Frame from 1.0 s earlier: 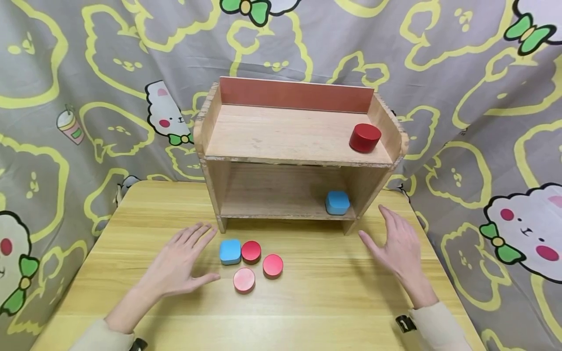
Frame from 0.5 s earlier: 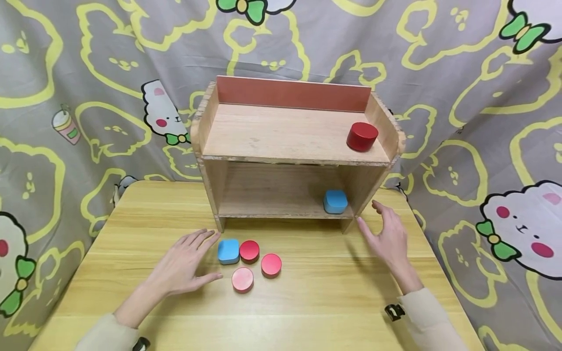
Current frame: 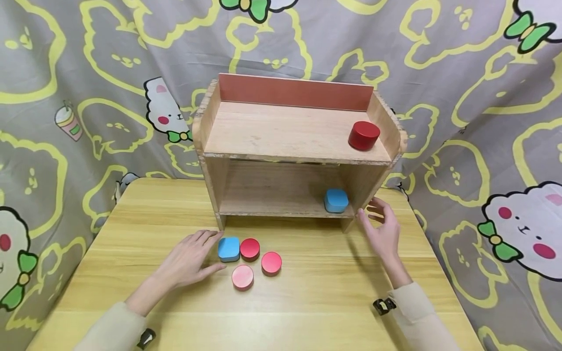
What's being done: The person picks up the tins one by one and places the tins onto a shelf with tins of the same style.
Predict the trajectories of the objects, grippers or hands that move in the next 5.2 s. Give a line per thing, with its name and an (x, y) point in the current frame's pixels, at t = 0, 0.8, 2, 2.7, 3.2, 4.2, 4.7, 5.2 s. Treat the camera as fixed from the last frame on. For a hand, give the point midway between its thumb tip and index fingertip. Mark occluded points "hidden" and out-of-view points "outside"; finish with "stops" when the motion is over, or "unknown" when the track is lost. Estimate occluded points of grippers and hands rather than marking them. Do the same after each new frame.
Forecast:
blue square tin: (228, 249) (229, 248) (229, 249) (229, 249) (241, 244) (260, 227) (276, 222) (292, 215)
left hand: (223, 251) (226, 248) (228, 252) (228, 253) (241, 248) (260, 231) (276, 226) (293, 219)

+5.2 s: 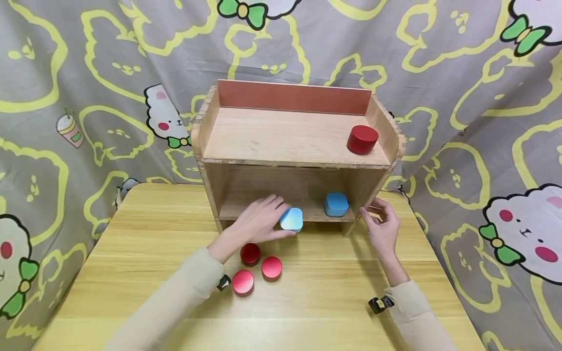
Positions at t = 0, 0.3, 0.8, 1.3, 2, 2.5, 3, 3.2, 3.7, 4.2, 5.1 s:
blue square tin: (292, 219) (299, 217) (306, 212) (308, 207) stops
left hand: (293, 223) (300, 220) (308, 214) (311, 208) (314, 206) (315, 204) (313, 204) (307, 205) (289, 212) (271, 229) (246, 261)

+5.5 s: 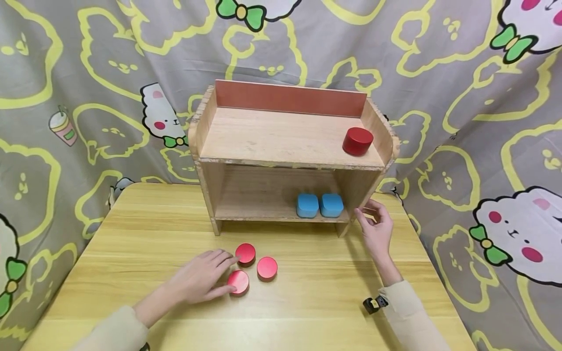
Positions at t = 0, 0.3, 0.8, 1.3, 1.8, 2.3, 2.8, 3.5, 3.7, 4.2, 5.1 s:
red round tin: (238, 283) (238, 283) (237, 283) (238, 283) (238, 284) (239, 285) (242, 282) (249, 273) (251, 272) (257, 263) (271, 243)
left hand: (237, 276) (238, 282) (240, 286) (240, 285) (241, 286) (242, 288) (245, 285) (252, 277) (254, 276) (260, 265) (274, 246)

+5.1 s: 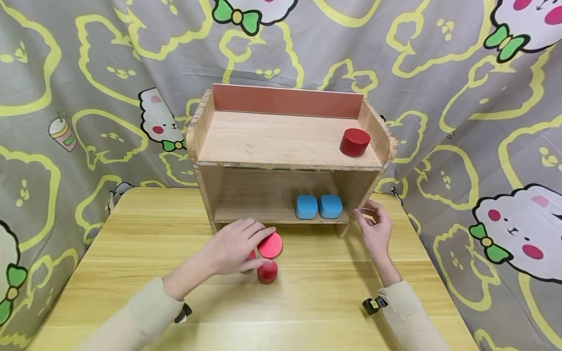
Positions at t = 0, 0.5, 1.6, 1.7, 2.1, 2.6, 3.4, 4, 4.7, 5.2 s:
red round tin: (270, 245) (280, 230) (299, 188) (301, 185) (311, 172) (315, 163) (319, 155) (322, 152) (324, 147) (325, 144)
left hand: (273, 248) (284, 233) (303, 188) (305, 186) (314, 172) (318, 162) (321, 155) (324, 152) (327, 147) (328, 142)

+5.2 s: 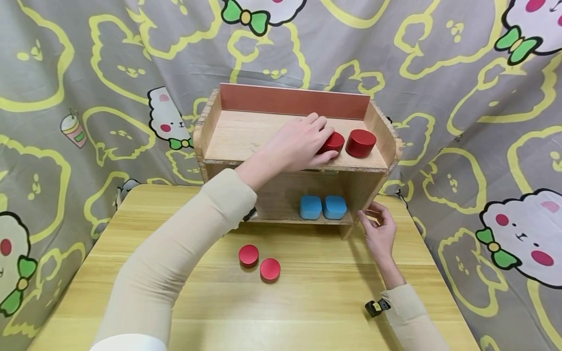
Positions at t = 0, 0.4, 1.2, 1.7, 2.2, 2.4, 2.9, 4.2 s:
left hand: (334, 143) (336, 141) (330, 144) (320, 158) (311, 182) (305, 190) (285, 211) (262, 257)

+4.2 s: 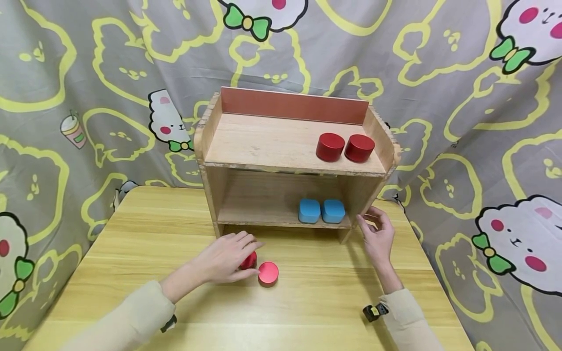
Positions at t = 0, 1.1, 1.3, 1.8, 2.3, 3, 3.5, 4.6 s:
left hand: (261, 259) (250, 262) (251, 261) (250, 261) (248, 262) (248, 264) (247, 262) (255, 253)

